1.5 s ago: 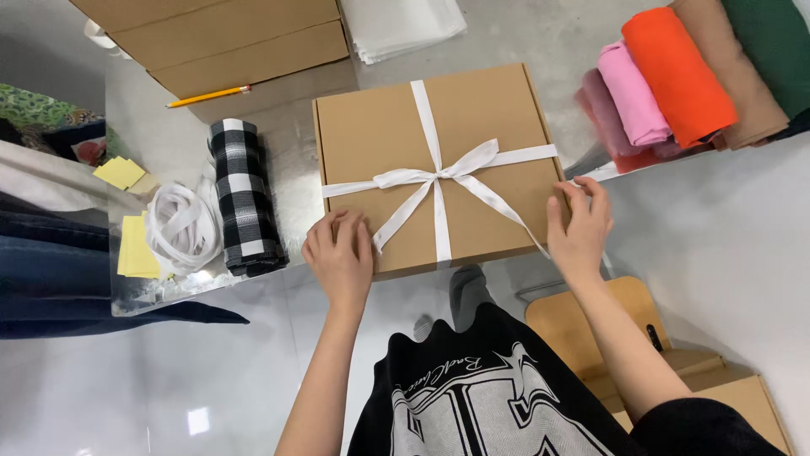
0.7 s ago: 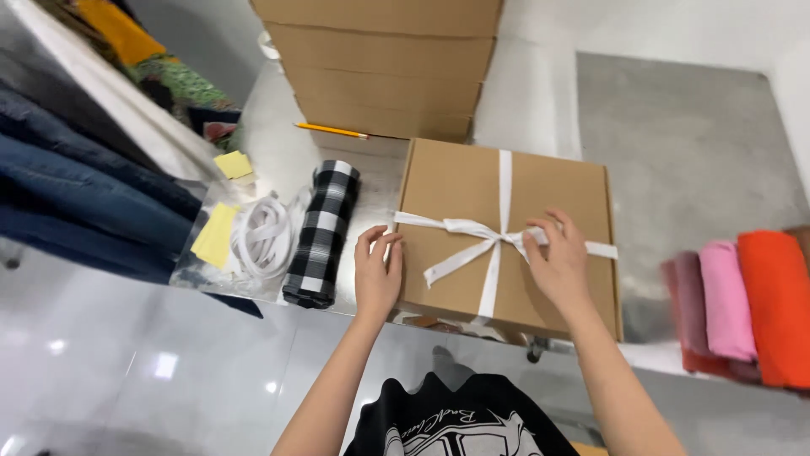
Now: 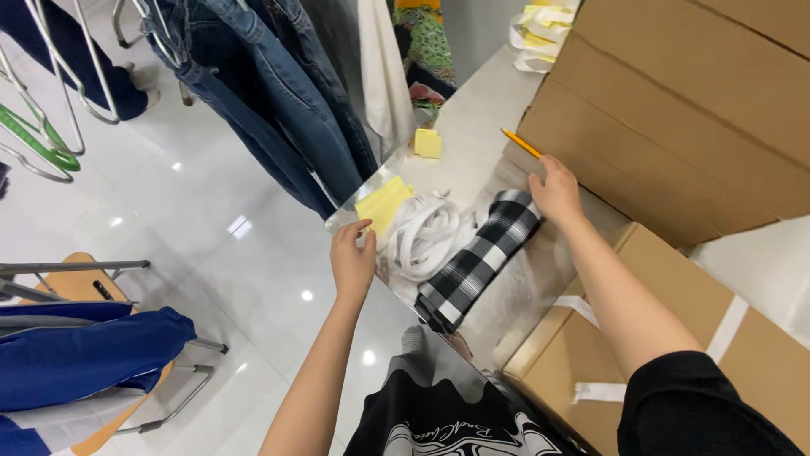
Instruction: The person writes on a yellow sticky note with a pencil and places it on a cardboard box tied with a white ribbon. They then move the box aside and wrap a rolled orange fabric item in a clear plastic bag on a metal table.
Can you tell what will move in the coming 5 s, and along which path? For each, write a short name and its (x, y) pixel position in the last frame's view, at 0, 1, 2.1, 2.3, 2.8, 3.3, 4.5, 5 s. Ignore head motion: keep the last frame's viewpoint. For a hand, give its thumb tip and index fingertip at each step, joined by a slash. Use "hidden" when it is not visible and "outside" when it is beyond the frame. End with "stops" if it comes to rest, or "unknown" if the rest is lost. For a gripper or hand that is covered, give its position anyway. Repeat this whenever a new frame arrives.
yellow pencil: (532, 151) (433, 165) (413, 186) (415, 186) (408, 187) (409, 185) (486, 181) (662, 248)
yellow sticky note: (383, 206) (385, 203) (381, 206) (379, 209) (371, 211) (374, 209) (429, 188) (578, 246)
left hand: (370, 234)/(370, 223) (375, 217)/(371, 208) (369, 220)/(365, 215) (364, 217)/(359, 215) (357, 218)/(353, 208) (357, 212)/(355, 200) (422, 189)/(419, 168) (571, 233)/(573, 223)
right hand: (532, 174)/(542, 157) (419, 178)/(418, 174) (397, 202)/(394, 185) (399, 202)/(398, 189) (400, 207)/(403, 194) (392, 194)/(392, 185) (452, 174)/(461, 151) (613, 233)/(620, 209)

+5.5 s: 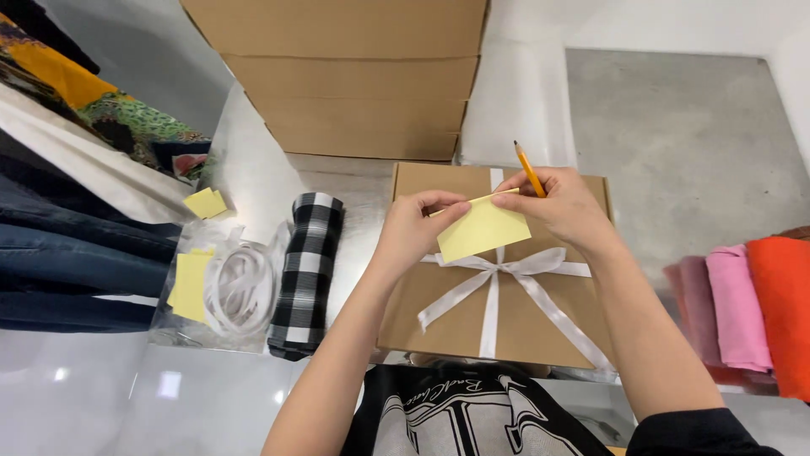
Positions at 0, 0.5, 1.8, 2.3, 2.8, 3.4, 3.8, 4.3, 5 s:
yellow pencil: (538, 187) (617, 212) (624, 220) (629, 196) (628, 186) (632, 193) (634, 197) (606, 195) (593, 193)
yellow sticky note: (482, 227) (575, 250) (568, 182) (564, 214) (553, 214) (557, 221) (555, 221) (552, 214) (548, 217)
left hand: (469, 210)/(470, 199) (565, 228)/(563, 221) (585, 224)/(584, 211) (544, 185)/(528, 172) (528, 207)/(524, 196) (535, 210)/(528, 206) (527, 212)/(523, 205) (514, 208)/(518, 199) (515, 235)/(518, 218)
right hand: (494, 202)/(496, 189) (580, 232)/(578, 227) (583, 204)/(577, 191) (587, 206)/(580, 194) (586, 188)/(583, 180) (592, 198)/(588, 191) (597, 201)/(592, 195) (580, 199)/(581, 197) (568, 198)/(568, 194)

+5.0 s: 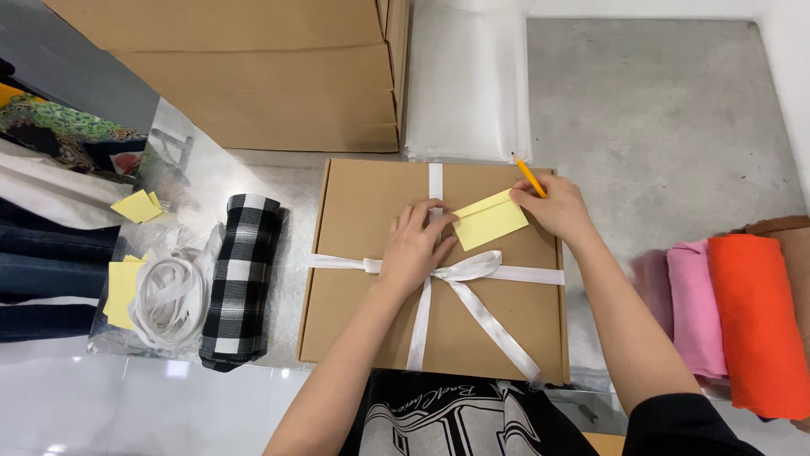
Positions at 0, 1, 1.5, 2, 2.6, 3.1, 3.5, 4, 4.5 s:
yellow pencil: (540, 191) (527, 190) (526, 191) (525, 182) (511, 204) (523, 244) (561, 217) (524, 196) (508, 199)
left hand: (452, 240)/(455, 221) (453, 231)/(455, 205) (453, 231)/(455, 213) (453, 232)/(455, 225) (454, 231)/(454, 207) (453, 228)/(455, 213) (454, 228)/(451, 207) (448, 222)/(452, 216) (446, 221)/(446, 216)
right hand: (513, 197)/(515, 191) (497, 194)/(504, 192) (493, 206)/(504, 193) (510, 179)/(517, 148) (528, 182)/(509, 155) (494, 215)/(493, 216) (562, 186)/(501, 188) (469, 192)/(482, 203) (468, 203)/(474, 216)

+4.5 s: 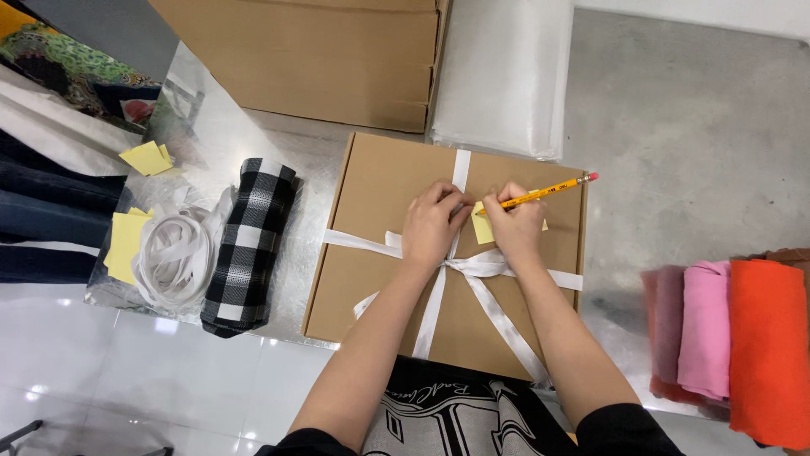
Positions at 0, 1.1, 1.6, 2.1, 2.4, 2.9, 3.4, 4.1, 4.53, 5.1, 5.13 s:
yellow pencil: (535, 195) (536, 193) (538, 194) (539, 194) (551, 190) (555, 206) (552, 207) (554, 206) (557, 208) (557, 203) (557, 201)
right hand: (492, 194)/(496, 208) (495, 195)/(499, 210) (497, 197)/(500, 211) (502, 199)/(505, 212) (502, 196)/(507, 207) (507, 194)/(512, 211) (507, 198)/(511, 213) (510, 199)/(512, 214) stops

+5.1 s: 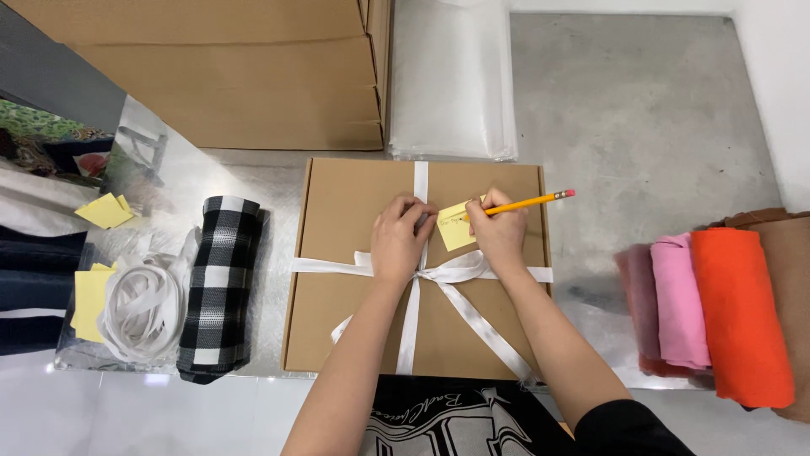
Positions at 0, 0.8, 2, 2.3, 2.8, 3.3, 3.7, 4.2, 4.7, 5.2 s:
yellow pencil: (516, 205) (519, 206) (543, 210) (548, 237) (500, 264) (533, 267) (523, 247) (535, 235) stops
left hand: (434, 220)/(433, 214) (433, 221)/(432, 215) (455, 244)/(443, 214) (449, 241)/(444, 211) stops
right hand: (473, 202)/(476, 218) (477, 203)/(480, 218) (497, 203)/(497, 215) (517, 194)/(511, 196) (483, 217)/(489, 211) (499, 219)/(502, 218) (473, 203)/(485, 208) (495, 210)/(492, 229) stops

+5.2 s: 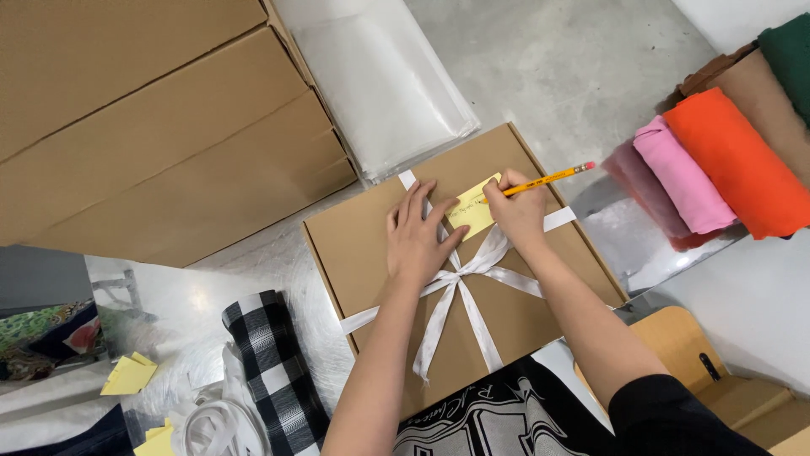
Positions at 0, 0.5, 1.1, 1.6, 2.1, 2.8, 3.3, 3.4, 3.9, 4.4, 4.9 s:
yellow pencil: (535, 184) (538, 178) (540, 180) (545, 179) (547, 178) (507, 187) (507, 188) (506, 188) (513, 183) (568, 187) (519, 189)
right hand: (494, 183)/(499, 200) (496, 179)/(501, 196) (496, 178)/(499, 196) (501, 179)/(506, 194) (503, 180)/(506, 194) (468, 196)/(477, 211) (470, 195)/(479, 212) (470, 196)/(479, 212) (474, 195)/(482, 211) (509, 171)/(517, 166) (470, 189)/(481, 207)

